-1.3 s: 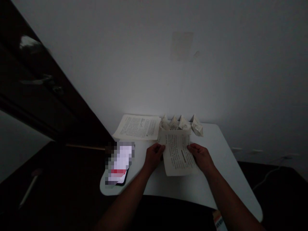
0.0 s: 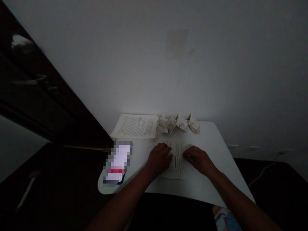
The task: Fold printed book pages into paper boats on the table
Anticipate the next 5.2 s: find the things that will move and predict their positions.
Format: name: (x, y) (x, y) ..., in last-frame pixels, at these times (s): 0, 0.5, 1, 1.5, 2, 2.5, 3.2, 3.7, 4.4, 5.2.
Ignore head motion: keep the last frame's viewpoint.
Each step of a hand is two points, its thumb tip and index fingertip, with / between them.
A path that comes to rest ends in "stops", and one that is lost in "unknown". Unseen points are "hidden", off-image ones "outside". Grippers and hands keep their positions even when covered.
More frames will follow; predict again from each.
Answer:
printed book page: (174, 160) (174, 160) (174, 161) (174, 160) (175, 160) (174, 160) (177, 147) (177, 154) (177, 150) (176, 148)
left hand: (170, 156)/(170, 150) (171, 157)/(173, 150) (171, 157)/(172, 150) (171, 157)/(173, 150) (171, 157)/(173, 150) (171, 157)/(173, 151) (162, 147)/(159, 139) (168, 156)/(168, 152) (168, 159)/(169, 156) (165, 150)/(163, 152)
right hand: (185, 157)/(183, 157) (184, 162)/(181, 152) (183, 167)/(180, 150) (184, 174)/(179, 144) (184, 176)/(177, 145) (181, 148)/(180, 138) (191, 142)/(194, 141) (194, 164)/(186, 160) (191, 162)/(187, 159) (188, 150)/(189, 151)

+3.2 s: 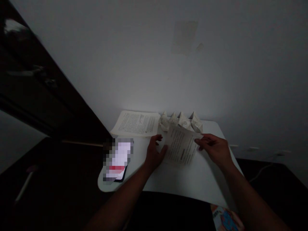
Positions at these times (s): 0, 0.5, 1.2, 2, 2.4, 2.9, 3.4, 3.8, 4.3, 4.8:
printed book page: (180, 146) (180, 153) (180, 149) (179, 146) (178, 147) (178, 148) (178, 148) (182, 149) (179, 151) (178, 158)
left hand: (165, 146)/(162, 137) (171, 155)/(171, 150) (170, 158)/(171, 155) (167, 148)/(165, 151) (166, 148)/(164, 150) (166, 149)/(164, 151) (168, 152)/(168, 148) (175, 156)/(181, 150) (176, 150)/(176, 147) (176, 144)/(175, 147)
right hand: (196, 141)/(198, 140) (197, 164)/(190, 159) (193, 162)/(190, 158) (191, 149)/(192, 150) (190, 148)/(190, 148) (189, 147)/(190, 148) (190, 148)/(191, 145) (189, 146)/(189, 145) (188, 148)/(187, 147) (185, 148)/(183, 149)

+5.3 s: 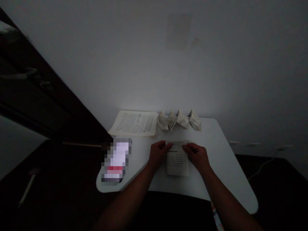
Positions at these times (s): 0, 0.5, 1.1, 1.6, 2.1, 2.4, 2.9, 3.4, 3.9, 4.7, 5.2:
printed book page: (177, 159) (178, 160) (178, 160) (178, 160) (180, 157) (180, 156) (180, 153) (181, 151) (183, 149) (184, 148) (185, 146)
left hand: (172, 144)/(171, 148) (171, 143)/(171, 149) (171, 143)/(170, 149) (171, 143)/(171, 148) (174, 146)/(174, 149) (173, 145)/(173, 149) (174, 147)/(175, 148) (174, 147)/(174, 149) (175, 148)/(174, 152) (175, 148)/(174, 154) (176, 148)/(174, 156)
right hand: (184, 147)/(182, 147) (184, 148)/(182, 147) (185, 147)/(184, 148) (185, 147)/(183, 148) (187, 146)/(186, 146) (186, 146)/(185, 148) (189, 145)/(187, 148) (188, 146)/(188, 151) (190, 145)/(190, 151) (191, 143)/(192, 150) (193, 143)/(191, 147)

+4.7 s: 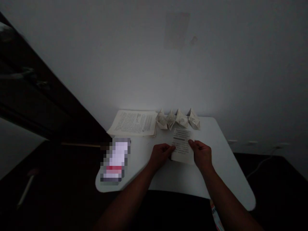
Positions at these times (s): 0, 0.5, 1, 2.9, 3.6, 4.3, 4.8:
printed book page: (183, 147) (184, 145) (184, 144) (177, 155) (177, 157) (178, 166) (180, 163)
left hand: (174, 147)/(173, 153) (174, 147)/(173, 155) (175, 148)/(171, 159) (167, 145)/(167, 151) (166, 143)/(165, 150) (167, 146)/(165, 154) (170, 146)/(171, 152)

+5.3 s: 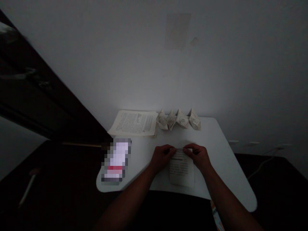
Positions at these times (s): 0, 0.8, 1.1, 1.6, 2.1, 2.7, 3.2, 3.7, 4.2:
printed book page: (181, 167) (180, 173) (177, 169) (176, 162) (180, 165) (178, 170) (181, 173) (185, 158) (187, 148)
left hand: (176, 150)/(176, 153) (178, 154)/(178, 154) (174, 152)/(174, 153) (170, 146)/(169, 146) (173, 147)/(172, 149) (176, 151)/(175, 154) (178, 154)/(177, 156) (175, 152)/(174, 155) (168, 142)/(167, 147)
right hand: (184, 150)/(183, 150) (180, 155)/(179, 155) (181, 152)/(181, 153) (187, 147)/(187, 149) (184, 149)/(183, 150) (180, 153)/(179, 153) (181, 153)/(180, 154) (192, 143)/(191, 143) (199, 139)/(199, 139)

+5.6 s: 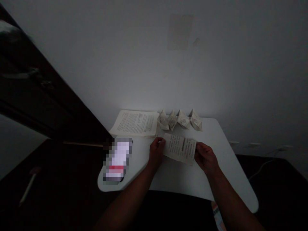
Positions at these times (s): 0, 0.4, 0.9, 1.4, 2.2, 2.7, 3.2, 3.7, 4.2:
printed book page: (180, 148) (178, 149) (177, 151) (177, 148) (173, 142) stops
left hand: (164, 140)/(165, 142) (164, 140)/(164, 142) (157, 139)/(159, 140) (169, 148)/(169, 149) (185, 170)/(182, 151) (179, 169)/(182, 156) (180, 161)/(178, 161) (172, 149)/(169, 153) (170, 148)/(168, 150)
right hand: (197, 147)/(194, 147) (191, 150)/(191, 143) (189, 149)/(187, 146) (186, 145)/(187, 147) (183, 144)/(184, 143) (184, 145)/(183, 143) stops

